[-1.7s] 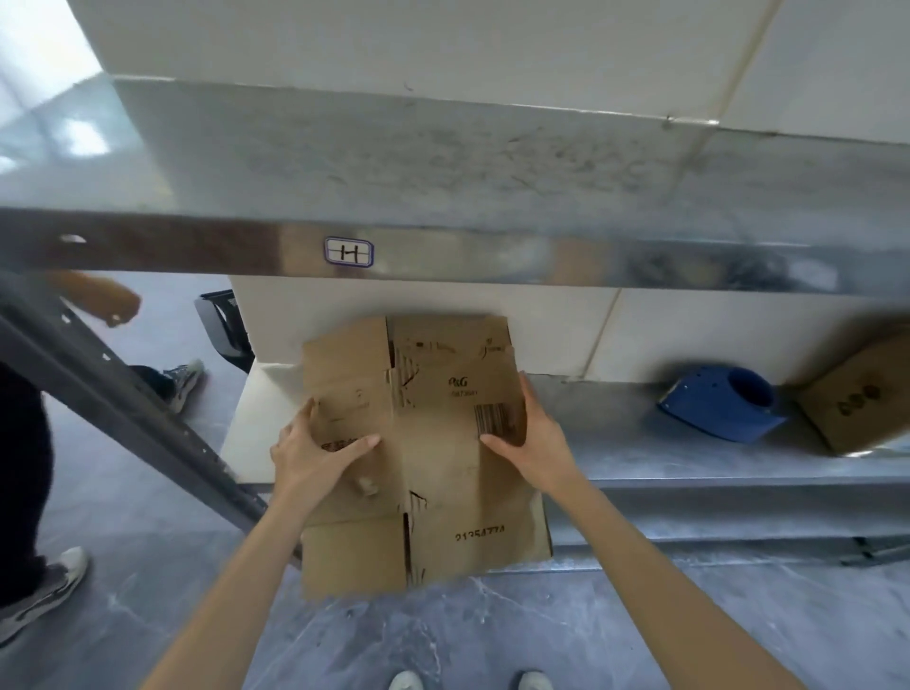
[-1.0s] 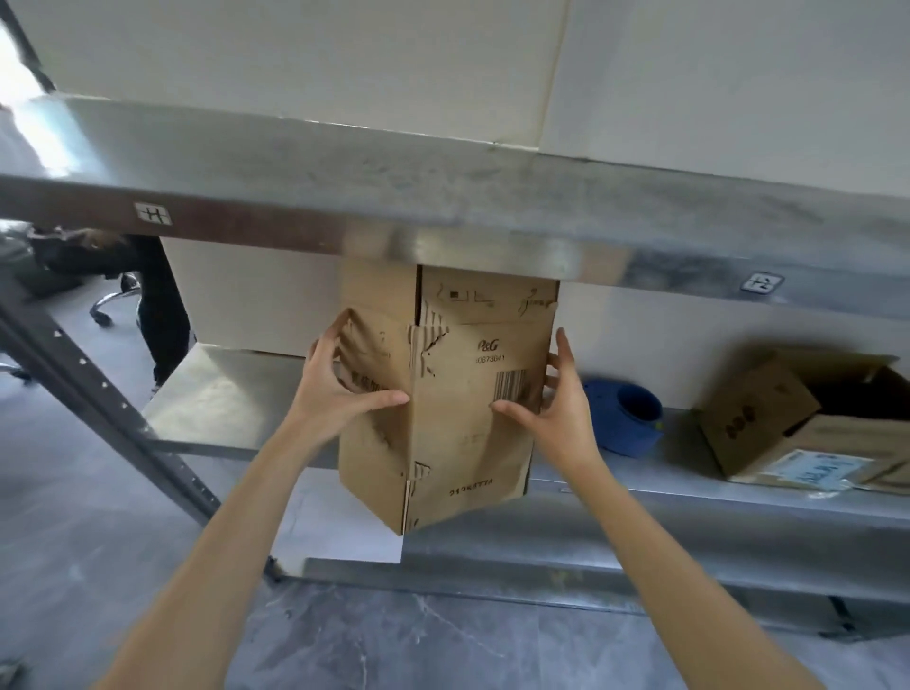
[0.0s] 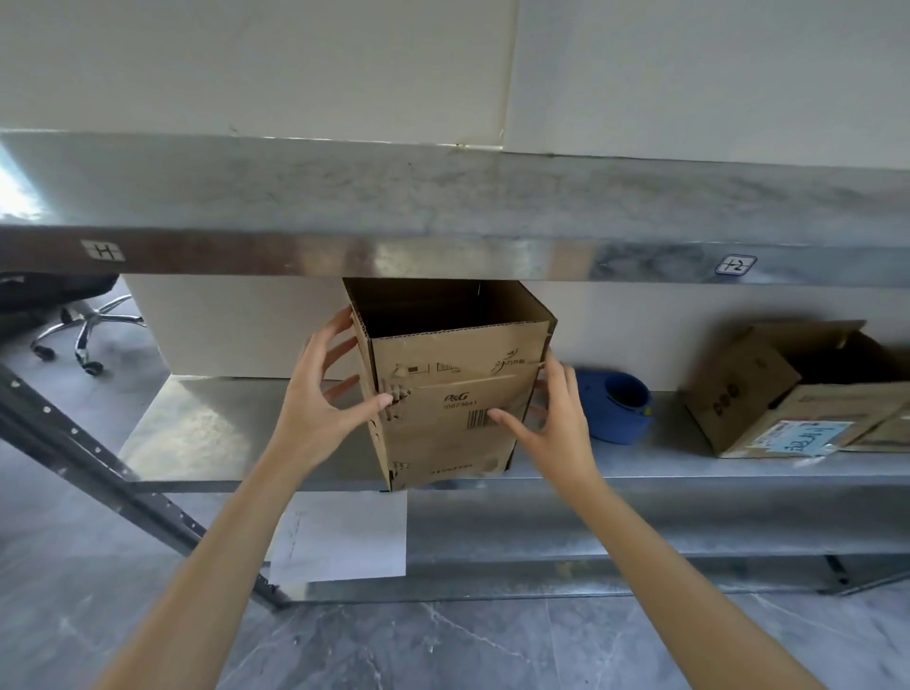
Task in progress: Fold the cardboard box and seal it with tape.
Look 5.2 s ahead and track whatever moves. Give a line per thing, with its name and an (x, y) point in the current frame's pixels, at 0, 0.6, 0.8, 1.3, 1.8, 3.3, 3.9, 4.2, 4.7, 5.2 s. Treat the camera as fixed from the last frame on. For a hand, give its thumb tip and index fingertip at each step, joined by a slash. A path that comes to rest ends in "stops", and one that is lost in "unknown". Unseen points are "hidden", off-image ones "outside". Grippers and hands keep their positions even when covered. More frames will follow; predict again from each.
small brown cardboard box with barcode: (446, 381) (444, 385) (443, 386) (425, 393) (410, 399) (379, 413) (374, 406) (374, 404) (375, 403) (427, 395)
left hand: (396, 396)/(354, 312) (394, 386)/(375, 329) (398, 389)/(384, 350) (370, 394)/(360, 377) (351, 415)/(341, 409) (336, 419)/(333, 397) (329, 401)/(306, 376) (326, 389)/(297, 365) (333, 383)/(291, 287) (387, 368)/(386, 327)
right hand: (488, 408)/(534, 342) (501, 367)/(525, 306) (504, 367)/(517, 337) (507, 373)/(520, 358) (487, 327)/(465, 314) (473, 377)/(447, 367) (428, 404)/(430, 377) (425, 386)/(424, 389) (421, 380)/(459, 280) (462, 360)/(474, 298)

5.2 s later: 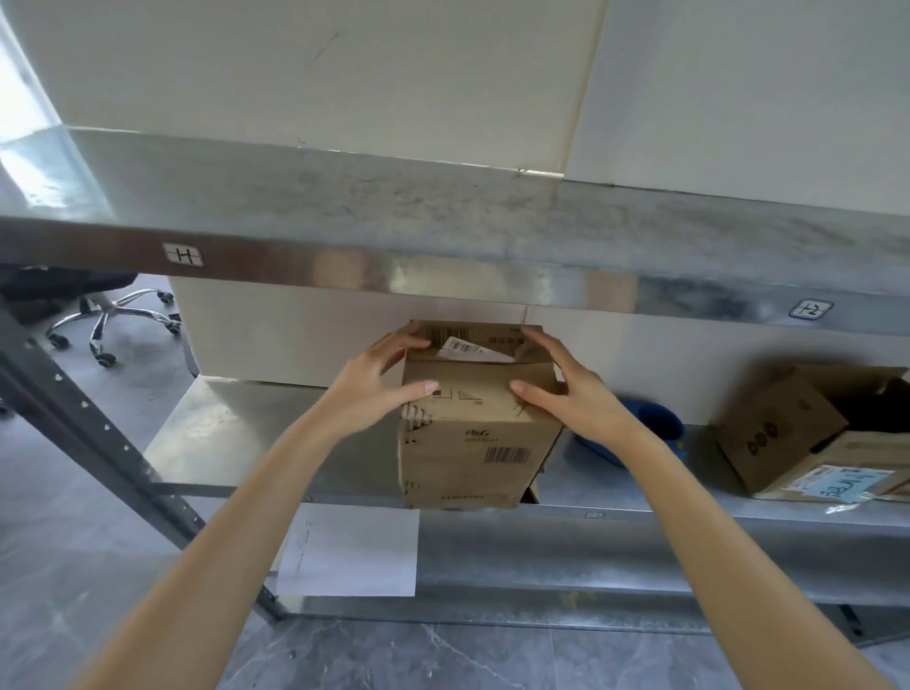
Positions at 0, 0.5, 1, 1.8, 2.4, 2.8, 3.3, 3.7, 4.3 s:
small brown cardboard box with barcode: (473, 417) (443, 389) (464, 390) (478, 390) (466, 391) (450, 395) (452, 410) (471, 413) (474, 412)
left hand: (437, 386)/(435, 345) (409, 363)/(404, 321) (431, 354)/(424, 318) (443, 360)/(437, 320) (428, 371)/(422, 329) (403, 373)/(398, 338) (418, 397)/(412, 359) (437, 394)/(430, 362) (470, 395)/(472, 366)
right hand: (512, 383)/(525, 321) (476, 370)/(489, 318) (495, 357)/(504, 316) (509, 357)/(520, 315) (493, 364)/(505, 316) (471, 359)/(482, 317) (480, 396)/(490, 359) (507, 393)/(512, 370) (510, 389)/(500, 376)

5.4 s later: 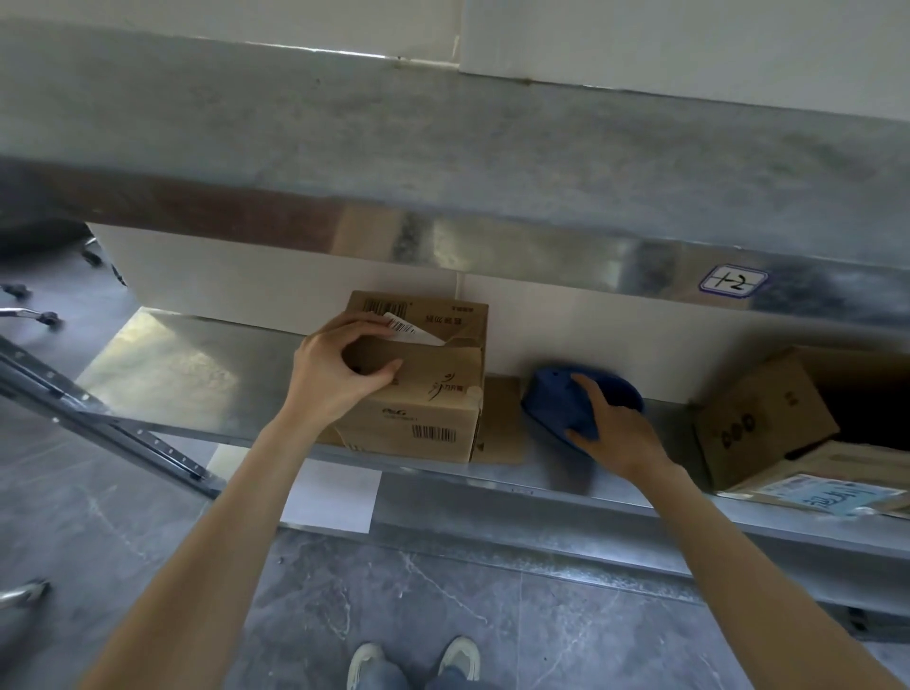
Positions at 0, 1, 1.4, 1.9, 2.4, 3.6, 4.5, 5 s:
blue tape dispenser: (576, 405) (582, 385) (482, 343) (342, 324) (320, 315) (314, 331) (432, 343) (448, 360)
left hand: (397, 361)/(393, 335) (367, 360)/(373, 333) (363, 366)/(369, 338) (354, 372)/(339, 323) (326, 296)/(338, 276) (322, 329)/(334, 292) (335, 342)/(316, 273) (347, 358)/(322, 295)
right hand: (567, 427)/(580, 373) (572, 395)/(569, 343) (498, 352)/(498, 298) (362, 349)/(356, 295) (357, 347)/(339, 286) (353, 362)/(329, 308) (459, 371)/(437, 304) (459, 378)/(448, 317)

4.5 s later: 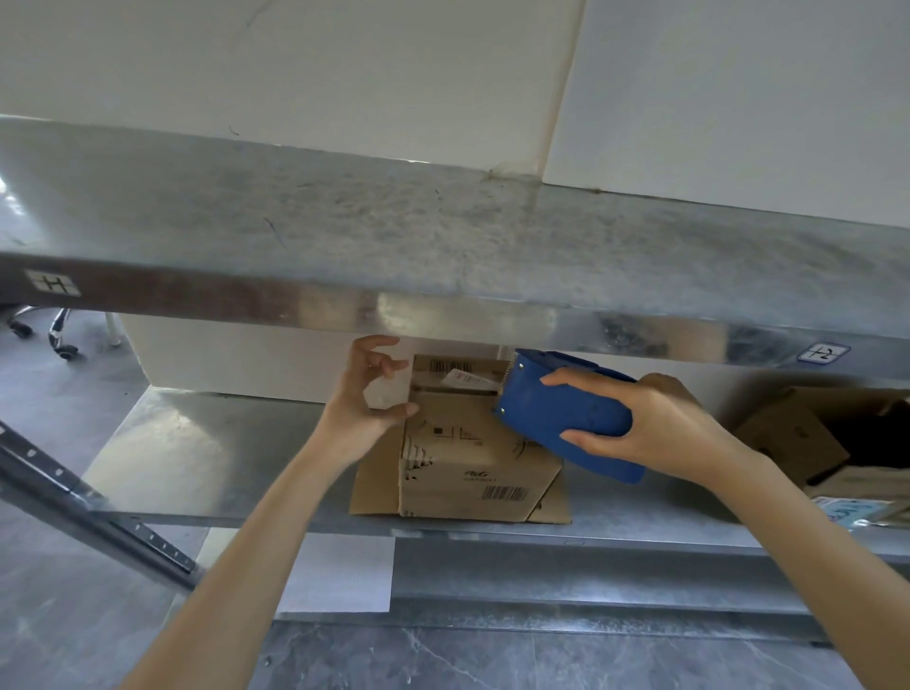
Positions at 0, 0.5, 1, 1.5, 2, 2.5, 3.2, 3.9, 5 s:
blue tape dispenser: (574, 414) (582, 429) (579, 431) (573, 415) (573, 412) (575, 413) (575, 416) (604, 421) (668, 431)
left hand: (416, 414)/(398, 349) (422, 427)/(401, 369) (428, 439)/(396, 378) (403, 393)/(383, 367) (401, 405)/(394, 382) (412, 411)/(387, 396) (503, 456)/(491, 382) (527, 481)/(493, 382) (531, 484)/(512, 388)
right hand: (570, 435)/(547, 376) (569, 442)/(547, 386) (560, 433)/(538, 390) (550, 413)/(530, 375) (550, 411)/(530, 374) (550, 411)/(533, 373) (550, 413)/(533, 375) (587, 417)/(557, 382) (653, 434)/(618, 401)

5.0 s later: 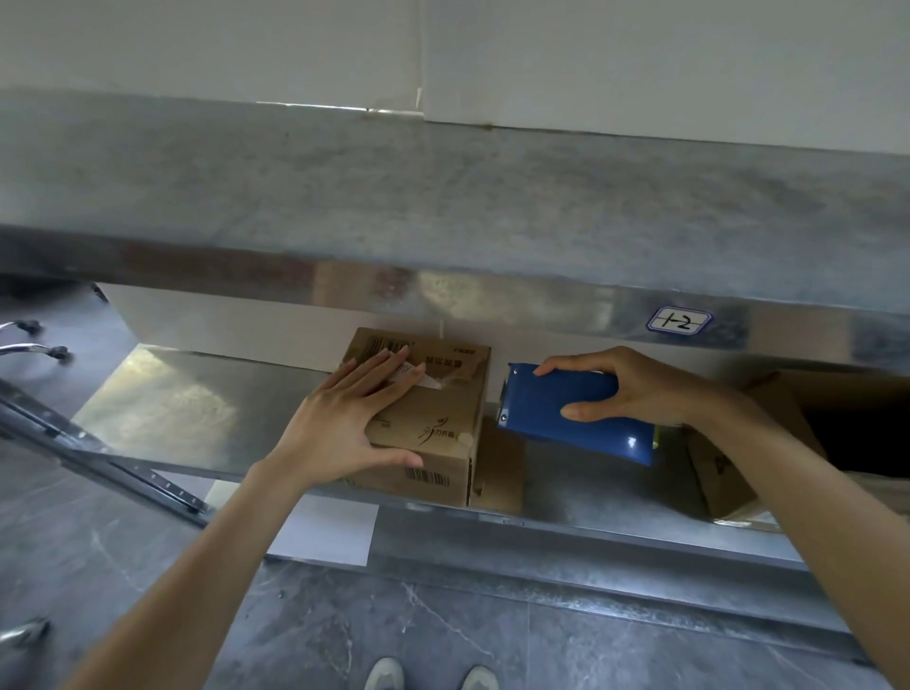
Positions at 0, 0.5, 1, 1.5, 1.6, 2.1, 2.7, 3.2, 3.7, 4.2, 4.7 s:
blue tape dispenser: (577, 411) (556, 396) (533, 428) (554, 437) (554, 437) (569, 438) stops
left hand: (425, 457)/(420, 355) (427, 454)/(422, 361) (427, 452)/(423, 361) (423, 451)/(421, 357) (424, 452)/(420, 357) (424, 454)/(417, 364) (402, 450)/(403, 360) (399, 450)/(398, 358) (400, 451)/(389, 344) (392, 448)/(394, 351) (383, 425)/(403, 361)
right hand: (563, 413)/(535, 375) (522, 396)/(501, 369) (506, 424)/(499, 377) (536, 440)/(562, 385) (535, 444)/(566, 389) (497, 381)/(517, 348) (428, 366)/(442, 326) (398, 407)/(409, 352) (411, 384)/(431, 331) (433, 372)/(445, 331) (427, 382)/(431, 350)

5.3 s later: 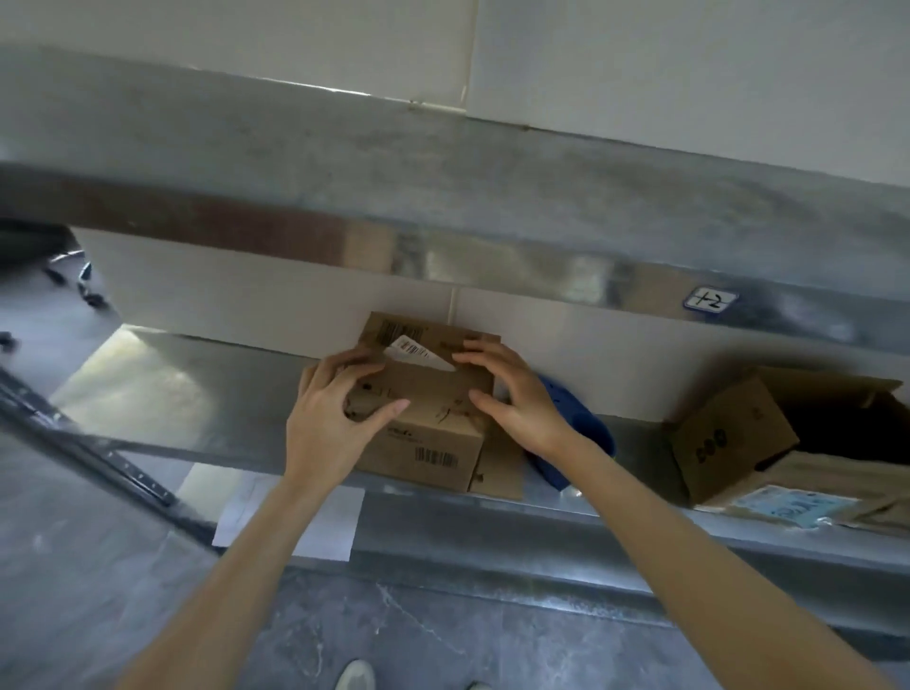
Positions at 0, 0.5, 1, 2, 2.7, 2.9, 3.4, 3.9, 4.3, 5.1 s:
small brown cardboard box with barcode: (424, 403) (436, 420) (460, 424) stops
blue tape dispenser: (574, 430) (574, 430) (563, 436) (549, 423) (546, 398) (535, 417) (536, 448) (545, 453) (539, 449) (593, 426)
left hand: (407, 402)/(386, 367) (373, 391)/(344, 366) (371, 380)/(338, 347) (398, 412)/(372, 376) (435, 403)/(407, 365) (443, 393)/(440, 353) (440, 425)/(469, 414) (441, 438)/(467, 418) (435, 431)/(459, 423) (428, 457)/(411, 415)
right hand: (469, 392)/(456, 355) (444, 408)/(443, 360) (535, 412)/(530, 392) (552, 438)/(550, 380) (549, 430)/(538, 361) (549, 452)/(521, 383) (556, 488)/(517, 420) (565, 493)/(526, 423) (559, 486)/(522, 425) (609, 456)/(574, 400)

